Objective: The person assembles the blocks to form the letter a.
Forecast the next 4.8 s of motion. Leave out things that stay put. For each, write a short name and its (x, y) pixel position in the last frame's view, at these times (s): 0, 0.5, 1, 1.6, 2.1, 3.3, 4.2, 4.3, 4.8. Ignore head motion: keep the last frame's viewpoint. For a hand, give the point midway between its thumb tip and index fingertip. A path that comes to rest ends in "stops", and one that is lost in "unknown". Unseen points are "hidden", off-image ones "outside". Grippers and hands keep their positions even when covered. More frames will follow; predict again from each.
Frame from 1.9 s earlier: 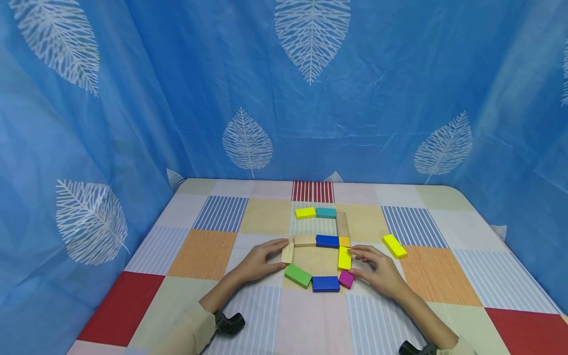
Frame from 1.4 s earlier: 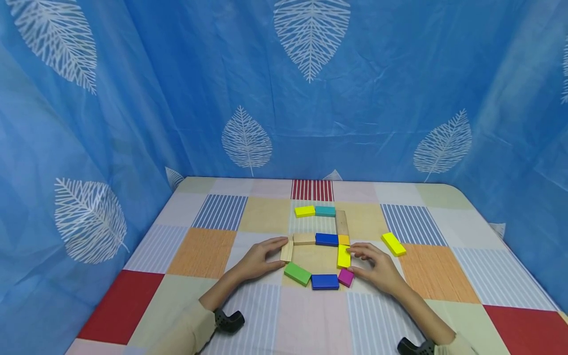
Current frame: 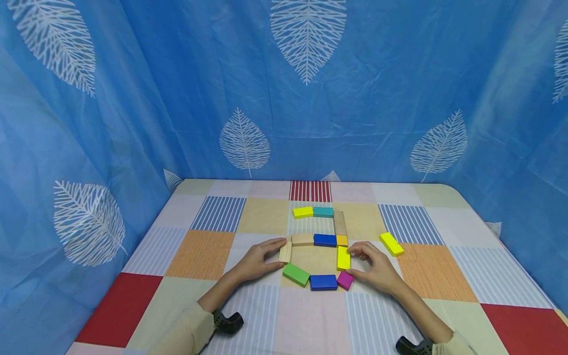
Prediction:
right hand: (350, 263) (349, 262) (349, 262) (349, 261) (350, 262) (351, 281) (357, 264) (356, 261) (352, 260)

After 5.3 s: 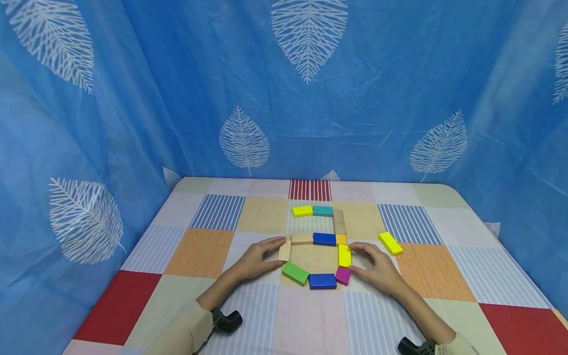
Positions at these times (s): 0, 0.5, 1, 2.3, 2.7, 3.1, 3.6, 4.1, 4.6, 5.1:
right hand: (351, 259) (351, 258) (357, 258) (349, 278) (348, 279) (348, 277) (333, 268) (329, 279) stops

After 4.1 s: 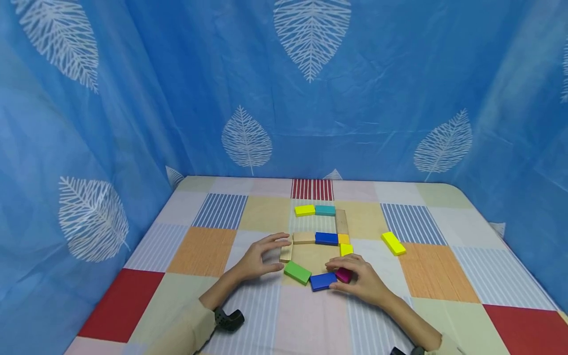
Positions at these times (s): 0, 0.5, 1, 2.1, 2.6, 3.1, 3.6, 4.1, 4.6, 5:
left hand: (289, 256) (295, 272) (294, 269) (293, 271) (291, 269) stops

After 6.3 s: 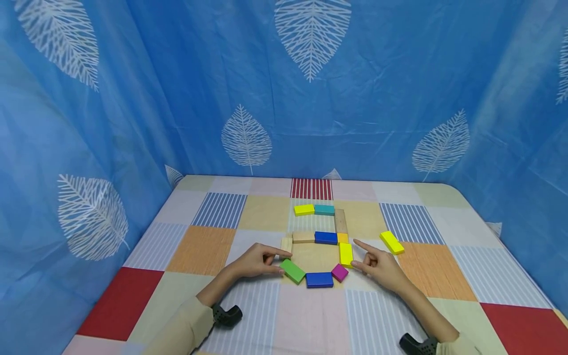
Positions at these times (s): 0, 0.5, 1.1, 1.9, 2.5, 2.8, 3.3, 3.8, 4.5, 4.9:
yellow rectangular block: (392, 243) (392, 243) (392, 243) (392, 243) (392, 243) (392, 243) (393, 241) (389, 245) (366, 273) (364, 273)
left hand: (288, 266) (289, 265) (289, 266) (286, 257) (285, 249) stops
right hand: (355, 253) (354, 256) (353, 257) (353, 257) (353, 257) (353, 258) (390, 239) (395, 248) (370, 277) (368, 277)

